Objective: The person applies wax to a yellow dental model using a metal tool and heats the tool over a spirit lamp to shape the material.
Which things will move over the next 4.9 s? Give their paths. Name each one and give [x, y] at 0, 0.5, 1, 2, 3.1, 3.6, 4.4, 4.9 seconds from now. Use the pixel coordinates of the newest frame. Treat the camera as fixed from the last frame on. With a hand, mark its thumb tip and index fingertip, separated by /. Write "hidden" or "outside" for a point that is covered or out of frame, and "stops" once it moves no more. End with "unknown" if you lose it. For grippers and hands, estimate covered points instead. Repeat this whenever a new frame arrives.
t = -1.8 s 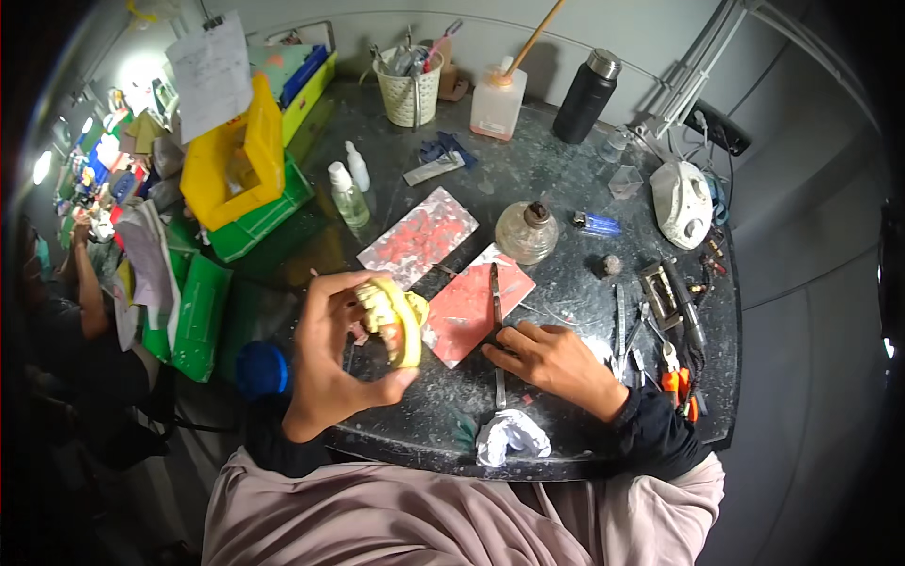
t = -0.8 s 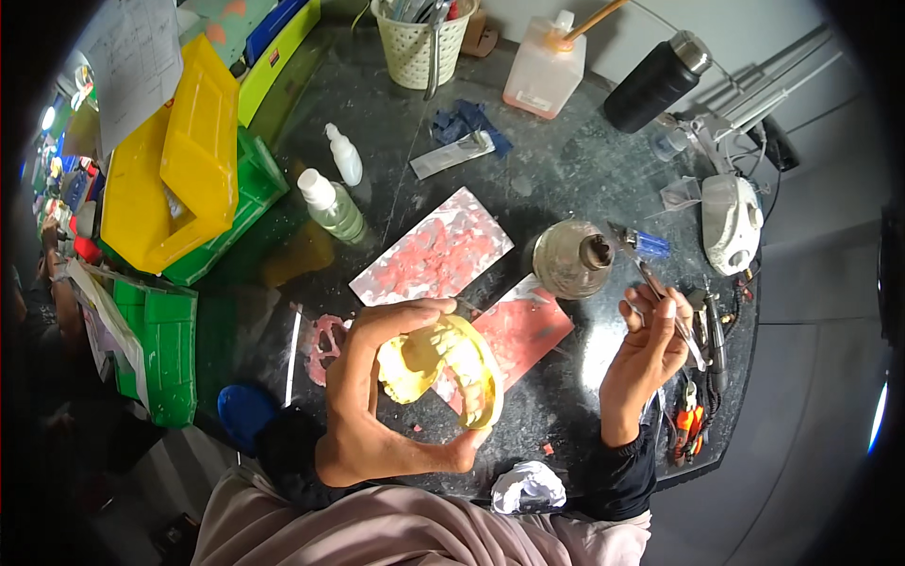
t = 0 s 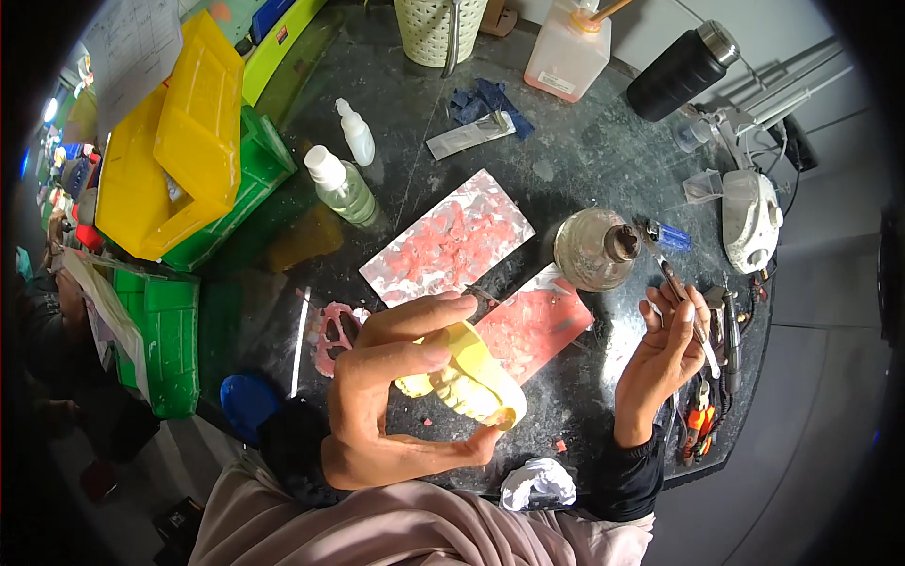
yellow horseshoe-shaped lower dental model: [484, 371] [488, 374] [494, 375] [497, 381] [484, 385] [472, 384] [453, 358] [477, 377]
yellow rounded upper dental model: [420, 379] [420, 373] [422, 375] [426, 380] [455, 413] [470, 424] [394, 366] [413, 373]
metal wax knife with wooden handle: [680, 297] [682, 297] [685, 301] [680, 303] [680, 303] [680, 304] [596, 351] [597, 348]
left hand: [499, 430]/[442, 347] [502, 441]/[441, 335] [501, 438]/[451, 334] [501, 442]/[451, 337] [502, 437]/[439, 368] [494, 428]/[448, 390] [475, 447]/[383, 317] [487, 460]/[436, 324]
right hand: [690, 307]/[687, 285] [691, 309]/[689, 285] [694, 314]/[692, 289] [689, 315]/[690, 291] [692, 320]/[686, 292] [691, 320]/[689, 297] [603, 354]/[601, 343] [598, 351]/[594, 337]

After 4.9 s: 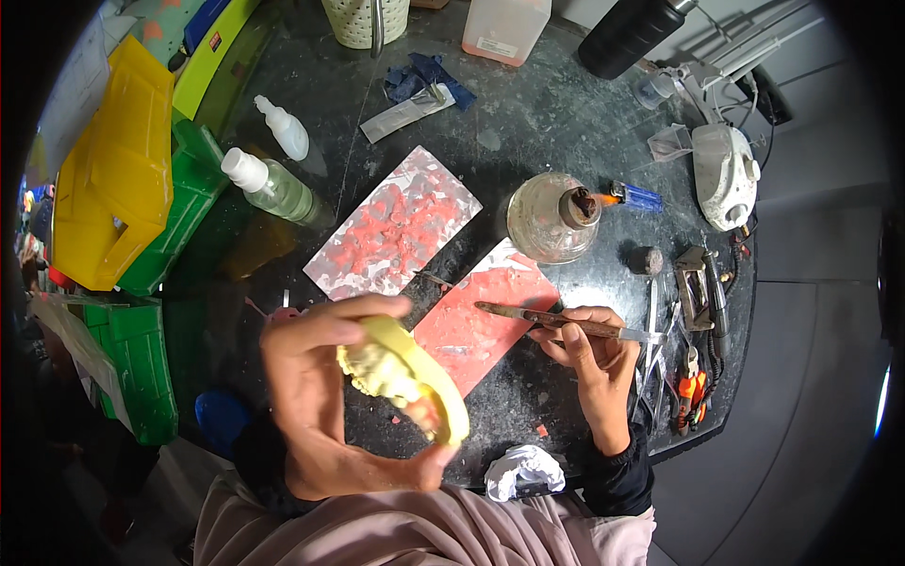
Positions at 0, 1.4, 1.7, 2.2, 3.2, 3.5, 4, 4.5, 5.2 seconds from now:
yellow horseshoe-shaped lower dental model: [421, 374] [488, 413] [488, 414] [488, 414] [488, 415] [486, 415] [469, 391] [414, 369] [475, 396]
metal wax knife with wooden handle: [568, 324] [571, 329] [575, 336] [570, 330] [580, 334] [572, 332] [676, 264] [663, 270] [666, 265]
left hand: [449, 461]/[364, 321] [489, 463]/[487, 378] [490, 461]/[488, 374] [488, 461]/[484, 371] [489, 463]/[485, 376] [485, 461]/[482, 373] [487, 461]/[447, 344] [456, 432]/[418, 329] [449, 446]/[462, 362]
right hand: [570, 328]/[565, 313] [573, 335]/[569, 321] [573, 339]/[570, 325] [574, 333]/[571, 319] [580, 340]/[579, 325] [572, 336]/[571, 322] [690, 287]/[689, 265] [676, 286]/[674, 265] [681, 283]/[676, 259]

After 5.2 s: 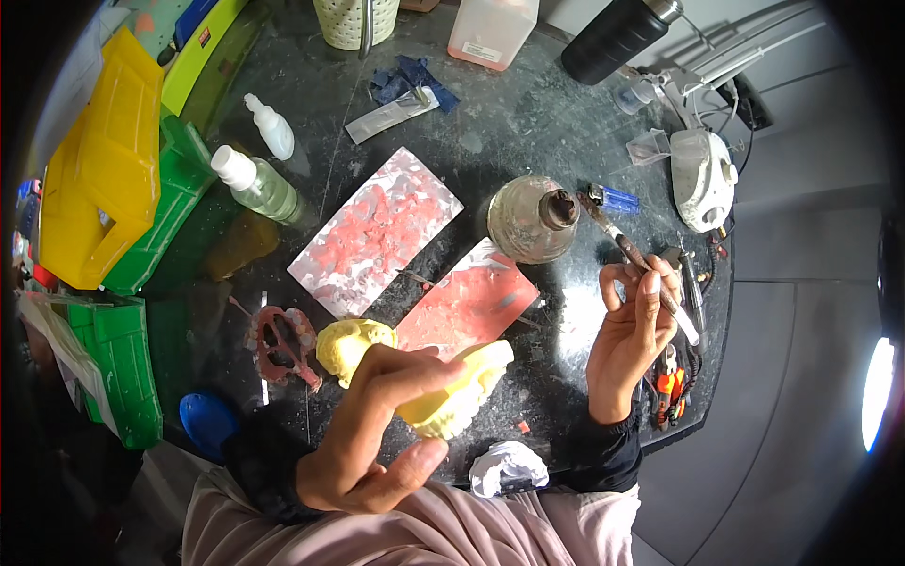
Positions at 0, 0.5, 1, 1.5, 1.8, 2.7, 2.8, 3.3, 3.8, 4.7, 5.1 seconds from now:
yellow horseshoe-shaped lower dental model: [460, 392] [477, 390] [475, 386] [476, 385] [477, 389] [393, 330] [424, 368] [455, 406] stops
metal wax knife with wooden handle: [642, 265] [638, 381] [628, 402] [630, 403] [633, 411] [583, 360] [552, 366] [537, 361] [527, 353] [532, 360] [504, 375]
left hand: [435, 441]/[446, 358] [455, 452]/[472, 388] [453, 447]/[469, 382] [453, 448]/[471, 387] [452, 453]/[463, 393] [364, 394]/[361, 296] [393, 387]/[405, 314] [448, 421]/[426, 316] [446, 421]/[426, 316] unknown
right hand: [657, 281]/[652, 259] [687, 392]/[668, 355] [656, 429]/[646, 389] [657, 438]/[650, 386] [655, 442]/[655, 385] [573, 371]/[594, 362] [537, 367]/[551, 354] [519, 357]/[528, 345] [510, 351]/[522, 342] [507, 336]/[522, 349] [491, 356]/[508, 347]

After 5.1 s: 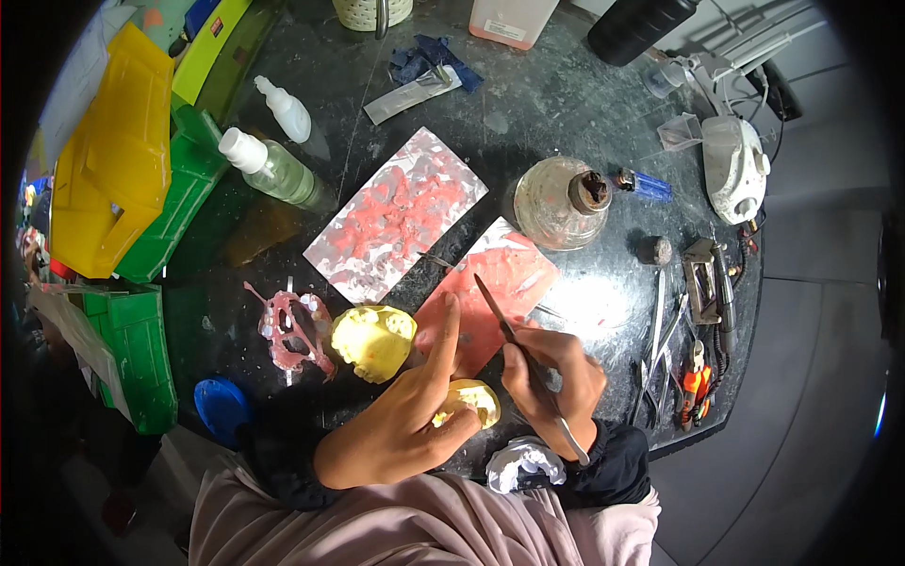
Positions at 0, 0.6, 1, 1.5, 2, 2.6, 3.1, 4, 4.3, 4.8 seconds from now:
yellow horseshoe-shaped lower dental model: [472, 399] [474, 400] [475, 401] [474, 401] [475, 401] [474, 401] [473, 400] [486, 362] [482, 346] [480, 373]
metal wax knife with wooden handle: [529, 368] [520, 369] [543, 362] [548, 354] [544, 354] [538, 360] [529, 357] [673, 270] stops
left hand: [466, 415]/[449, 302] [472, 417]/[450, 316] [466, 415]/[452, 303] [465, 415]/[448, 302] [473, 418]/[452, 306] [476, 414]/[445, 301] [471, 412]/[447, 293] [448, 421]/[472, 332] [469, 412]/[452, 292] [480, 428]/[466, 306]
right hand: [517, 347]/[535, 339] [506, 355]/[520, 349] [524, 343]/[540, 343] [524, 341]/[541, 343] [521, 343]/[539, 342] [512, 349]/[528, 343] [502, 353]/[515, 335] [680, 279]/[667, 241] [679, 267]/[663, 239] [677, 269]/[661, 235]

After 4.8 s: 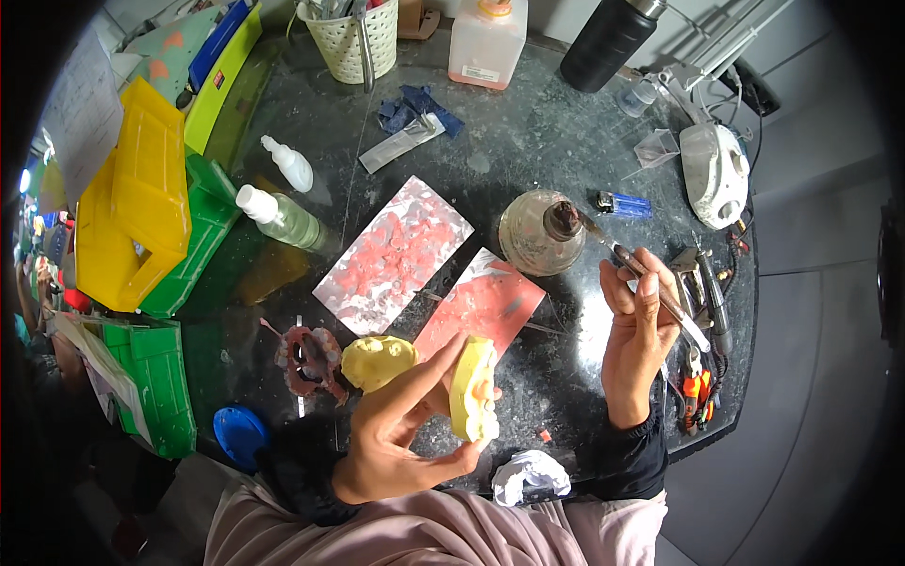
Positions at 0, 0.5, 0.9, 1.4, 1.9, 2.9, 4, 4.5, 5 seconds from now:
yellow horseshoe-shaped lower dental model: [474, 389] [462, 381] [478, 394] [459, 401] [457, 399] [465, 414] [454, 399] [452, 400] [458, 390]
metal wax knife with wooden handle: [646, 277] [641, 276] [645, 276] [621, 389] [580, 438] [587, 430] [589, 426] [577, 427] [665, 330]
left hand: [478, 440]/[457, 331] [465, 446]/[472, 331] [488, 458]/[470, 338] [482, 436]/[438, 366] [486, 437]/[435, 375] [492, 473]/[460, 352] [477, 438]/[454, 343] [476, 436]/[459, 336] [475, 443]/[451, 331]
right hand: [653, 280]/[637, 250] [649, 278]/[635, 249] [653, 280]/[640, 254] [649, 403]/[641, 375] [570, 465]/[589, 428] [573, 463]/[599, 414] [583, 455]/[600, 410] [566, 442]/[581, 415] [675, 344]/[672, 319]

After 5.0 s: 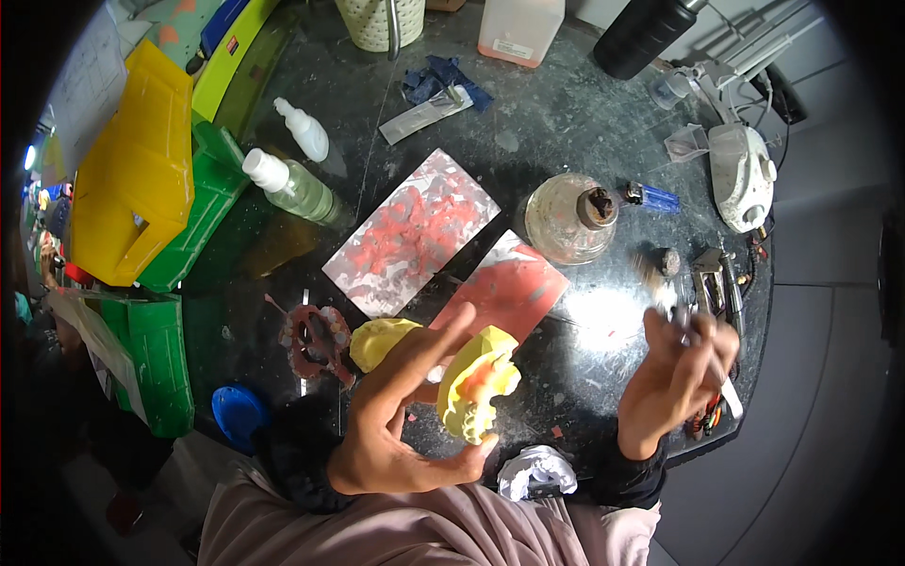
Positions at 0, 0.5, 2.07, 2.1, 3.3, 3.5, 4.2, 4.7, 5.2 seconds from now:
yellow horseshoe-shaped lower dental model: [474, 383] [445, 359] [448, 367] [449, 367] [487, 389] stops
metal wax knife with wooden handle: [690, 333] [670, 280] [660, 278] [661, 280] [523, 354] [527, 349] [533, 351] [534, 348] [544, 348]
left hand: [487, 439]/[470, 319] [398, 366]/[450, 313] [481, 418]/[428, 338] [479, 417]/[429, 341] [487, 425]/[478, 362] stops
right hand: [700, 348]/[698, 321] [677, 291]/[672, 262] [671, 305]/[669, 273] [670, 310]/[670, 279] [521, 349]/[527, 343] [524, 342]/[533, 343] [531, 344]/[538, 343] [526, 335]/[545, 340] [530, 343]/[543, 335]

